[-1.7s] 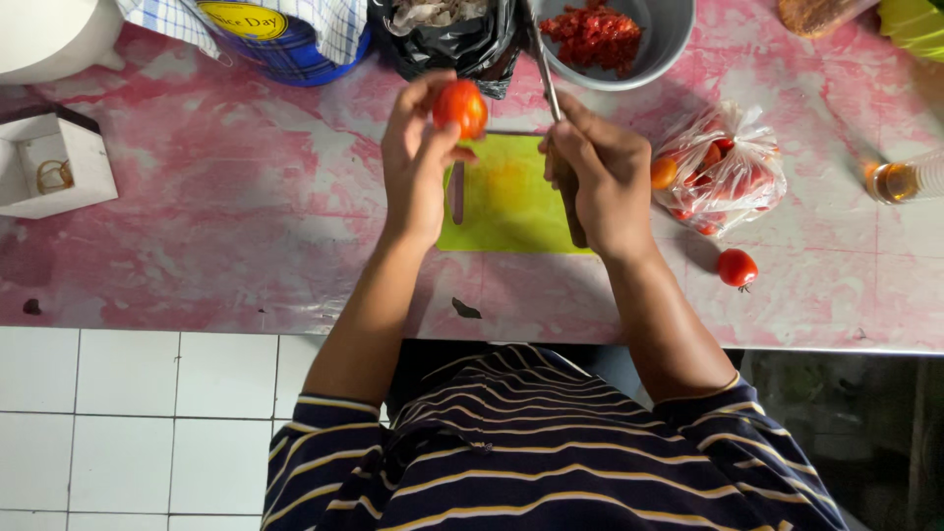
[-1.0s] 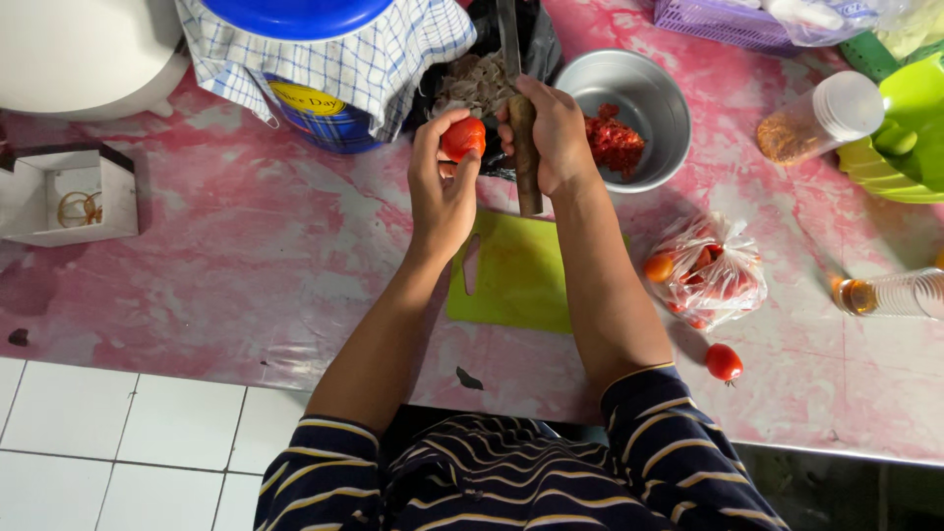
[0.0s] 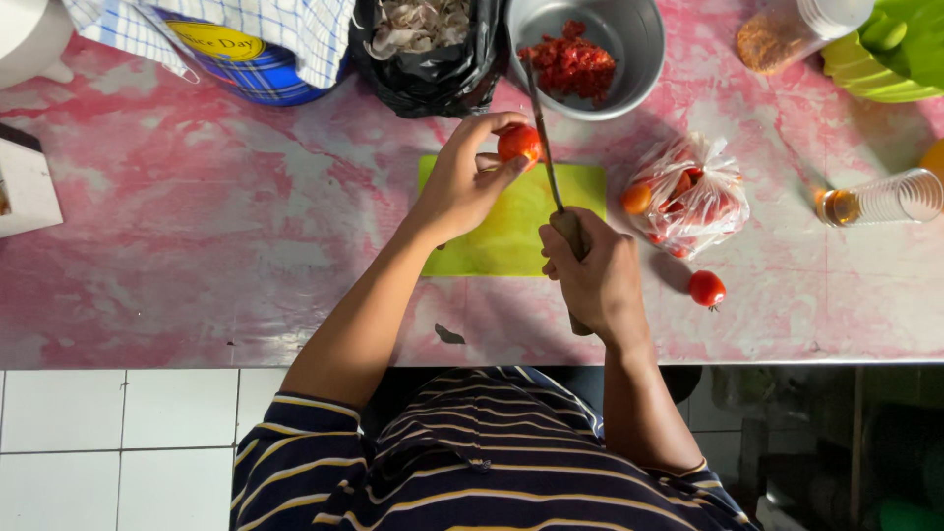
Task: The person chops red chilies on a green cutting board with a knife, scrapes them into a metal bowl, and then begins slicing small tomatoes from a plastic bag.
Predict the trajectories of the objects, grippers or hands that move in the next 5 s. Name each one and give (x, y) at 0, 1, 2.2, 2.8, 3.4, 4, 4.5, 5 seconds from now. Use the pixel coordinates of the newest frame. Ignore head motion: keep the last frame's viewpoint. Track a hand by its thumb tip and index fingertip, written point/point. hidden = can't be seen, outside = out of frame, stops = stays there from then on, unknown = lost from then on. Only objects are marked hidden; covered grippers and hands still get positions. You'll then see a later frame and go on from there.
knife with wooden handle: (556, 195) (547, 217) (542, 240) (591, 183) (534, 142) (550, 173) (588, 189) (595, 226)
small red tomato: (519, 145) (538, 174) (515, 172) (503, 188) (463, 195) (487, 191) (563, 205) (572, 219)
red tomato half: hidden hidden (562, 173) (562, 173) (522, 169) (519, 176) (515, 184) (515, 184)
left hand: (523, 158)/(520, 118) (533, 185)/(520, 158) (516, 180)/(511, 155) (487, 192)/(509, 169) (461, 195)/(480, 181) (477, 196)/(491, 174) (556, 232)/(555, 206) (558, 246)/(563, 196)
right hand: (544, 228)/(550, 224) (537, 252)/(560, 255) (536, 273)/(564, 282) (586, 227)/(604, 218) (508, 182)/(542, 155) (534, 249)/(563, 205) (576, 262)/(603, 220) (599, 284)/(611, 252)

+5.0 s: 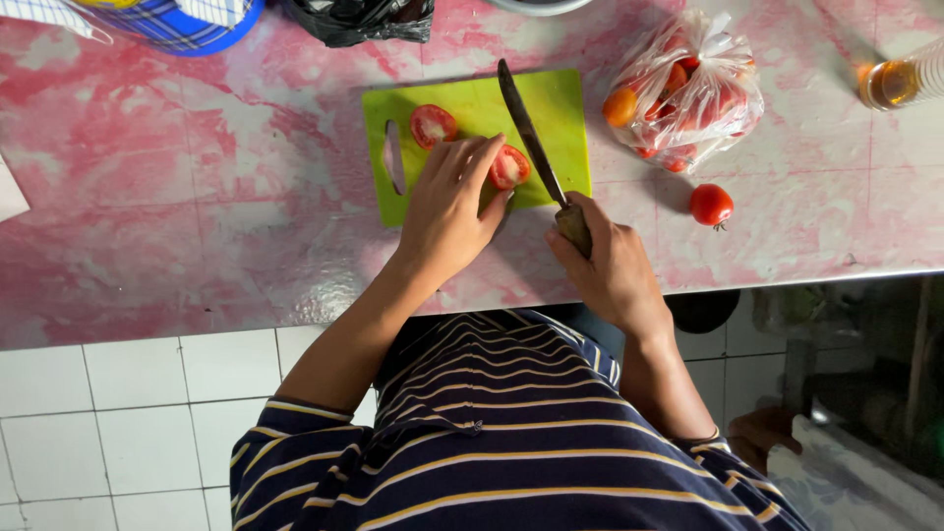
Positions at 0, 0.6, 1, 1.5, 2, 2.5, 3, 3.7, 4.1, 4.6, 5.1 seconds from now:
knife with wooden handle: (544, 170) (542, 200) (542, 204) (523, 181) (518, 189) (526, 171) (549, 181) (533, 202) stops
red tomato wedge: hidden hidden hidden hidden (481, 167) (448, 168) hidden hidden hidden hidden hidden
left hand: (505, 195)/(501, 137) (515, 195)/(495, 151) (515, 194)/(495, 152) (515, 199)/(498, 157) (489, 186)/(475, 146) (452, 197)/(447, 159) (520, 189)/(500, 150) (520, 202)/(502, 166) (519, 203)/(503, 169) (525, 204)/(504, 163) (526, 201)/(504, 165)
right hand: (551, 236)/(564, 197) (562, 261)/(576, 223) (560, 264)/(579, 236) (539, 237)/(560, 221) (535, 249)/(556, 235) (540, 239)/(554, 212) (556, 248)/(576, 221) (549, 261)/(567, 220) (551, 263)/(567, 217) stops

